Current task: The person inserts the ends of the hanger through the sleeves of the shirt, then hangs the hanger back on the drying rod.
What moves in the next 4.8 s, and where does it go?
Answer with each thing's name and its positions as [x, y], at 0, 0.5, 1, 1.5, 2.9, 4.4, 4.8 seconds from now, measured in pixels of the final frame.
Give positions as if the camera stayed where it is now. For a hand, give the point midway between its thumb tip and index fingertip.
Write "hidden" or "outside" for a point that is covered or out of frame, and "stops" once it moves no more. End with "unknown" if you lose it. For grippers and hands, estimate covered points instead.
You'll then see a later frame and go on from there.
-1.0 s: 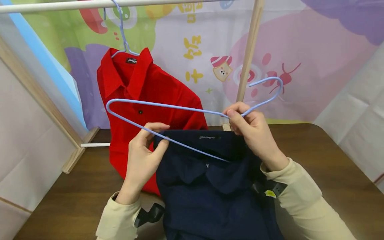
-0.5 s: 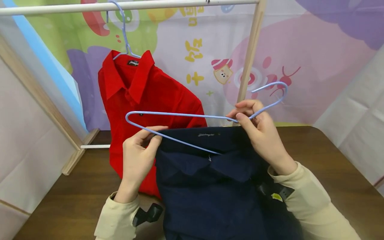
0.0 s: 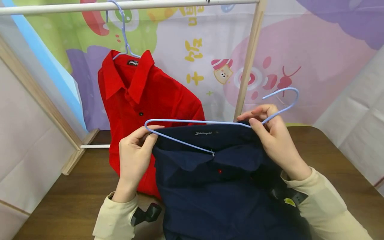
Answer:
light blue hanger: [245, 125] [259, 134] [247, 137] [228, 146] [204, 129] [210, 127] [207, 130]
navy blue shirt: [221, 185] [229, 187] [227, 189] [224, 197] [221, 190] [224, 193] [225, 194]
left hand: [158, 128] [159, 129] [175, 134] [193, 145] [179, 136] [160, 146] [159, 146]
right hand: [247, 117] [260, 125] [245, 131] [224, 141] [249, 132] [258, 146] [266, 145]

